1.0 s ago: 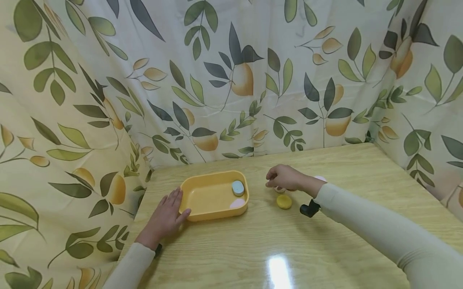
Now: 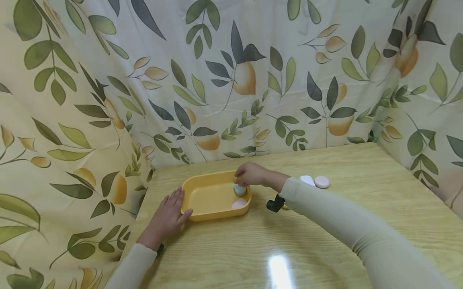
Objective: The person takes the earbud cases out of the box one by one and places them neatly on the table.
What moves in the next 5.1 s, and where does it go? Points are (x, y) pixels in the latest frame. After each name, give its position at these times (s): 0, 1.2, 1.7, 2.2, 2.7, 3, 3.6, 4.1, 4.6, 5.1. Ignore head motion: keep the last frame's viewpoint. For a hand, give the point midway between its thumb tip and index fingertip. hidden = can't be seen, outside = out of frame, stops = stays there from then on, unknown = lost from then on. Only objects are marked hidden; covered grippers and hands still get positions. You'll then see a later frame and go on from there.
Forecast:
light blue earbud case: (239, 189) (239, 189) (236, 191) (232, 193) (228, 195) stops
right hand: (243, 179) (235, 183) (240, 190) (243, 192) (238, 196) (235, 199) (232, 194) (230, 192) stops

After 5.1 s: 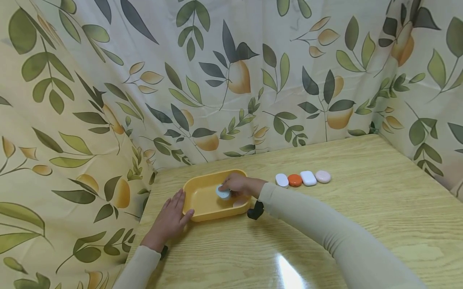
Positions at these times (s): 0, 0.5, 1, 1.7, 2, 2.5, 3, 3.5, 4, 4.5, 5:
light blue earbud case: (224, 192) (224, 190) (226, 189) (230, 188) (231, 188) (232, 187) (238, 185) (246, 183) (257, 182) (263, 182) (271, 183)
right hand: (228, 191) (229, 188) (231, 186) (235, 185) (236, 185) (237, 185) (244, 182) (252, 180) (262, 179) (269, 179) (277, 181)

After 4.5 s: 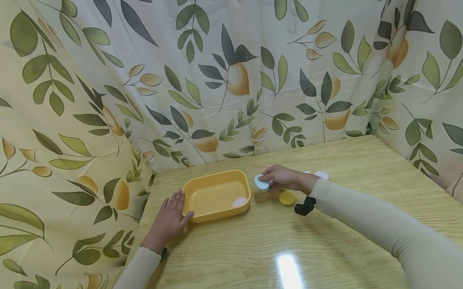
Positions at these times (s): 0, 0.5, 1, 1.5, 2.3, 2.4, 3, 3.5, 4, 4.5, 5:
light blue earbud case: (262, 182) (270, 184) (276, 187) (281, 189) (291, 190) (291, 190) (296, 192) (299, 192) stops
right hand: (268, 180) (276, 182) (282, 185) (287, 186) (296, 187) (297, 187) (301, 189) (303, 189) (306, 188) stops

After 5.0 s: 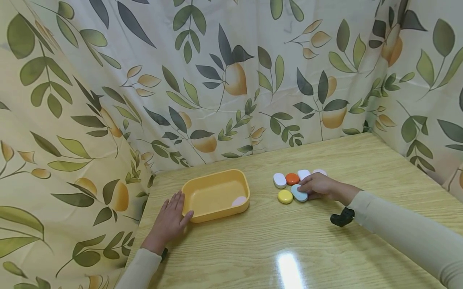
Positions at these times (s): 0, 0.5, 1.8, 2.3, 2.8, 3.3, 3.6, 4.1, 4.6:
right hand: (305, 189) (306, 190) (302, 176) (289, 169) (272, 172) (258, 172) (253, 172) (246, 177) (242, 180)

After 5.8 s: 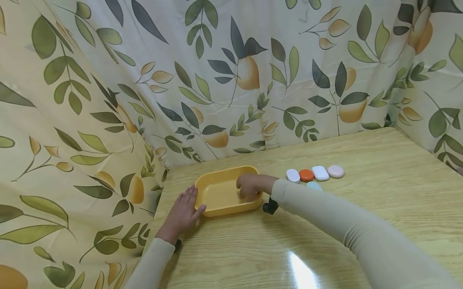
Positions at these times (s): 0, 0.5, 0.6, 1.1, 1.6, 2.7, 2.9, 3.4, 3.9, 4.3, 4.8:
pink oval earbud case: hidden hidden hidden hidden (239, 199) (238, 188) (239, 188) (245, 183) (253, 177) (263, 172) (275, 173)
right hand: (252, 196) (250, 197) (249, 198) (249, 202) (249, 200) (243, 187) (244, 187) (249, 182) (259, 176) (268, 171) (280, 171)

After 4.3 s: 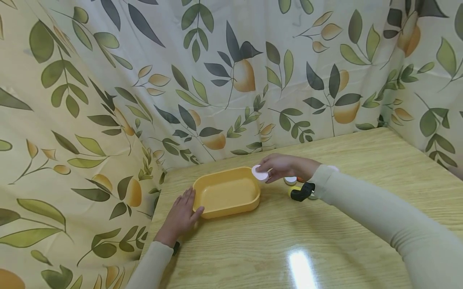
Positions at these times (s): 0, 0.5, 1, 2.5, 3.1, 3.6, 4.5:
pink oval earbud case: (260, 173) (271, 173) (283, 174) (305, 179) (314, 183) (321, 185) hidden
right hand: (265, 171) (276, 172) (288, 171) (310, 176) (318, 179) (325, 180) unknown

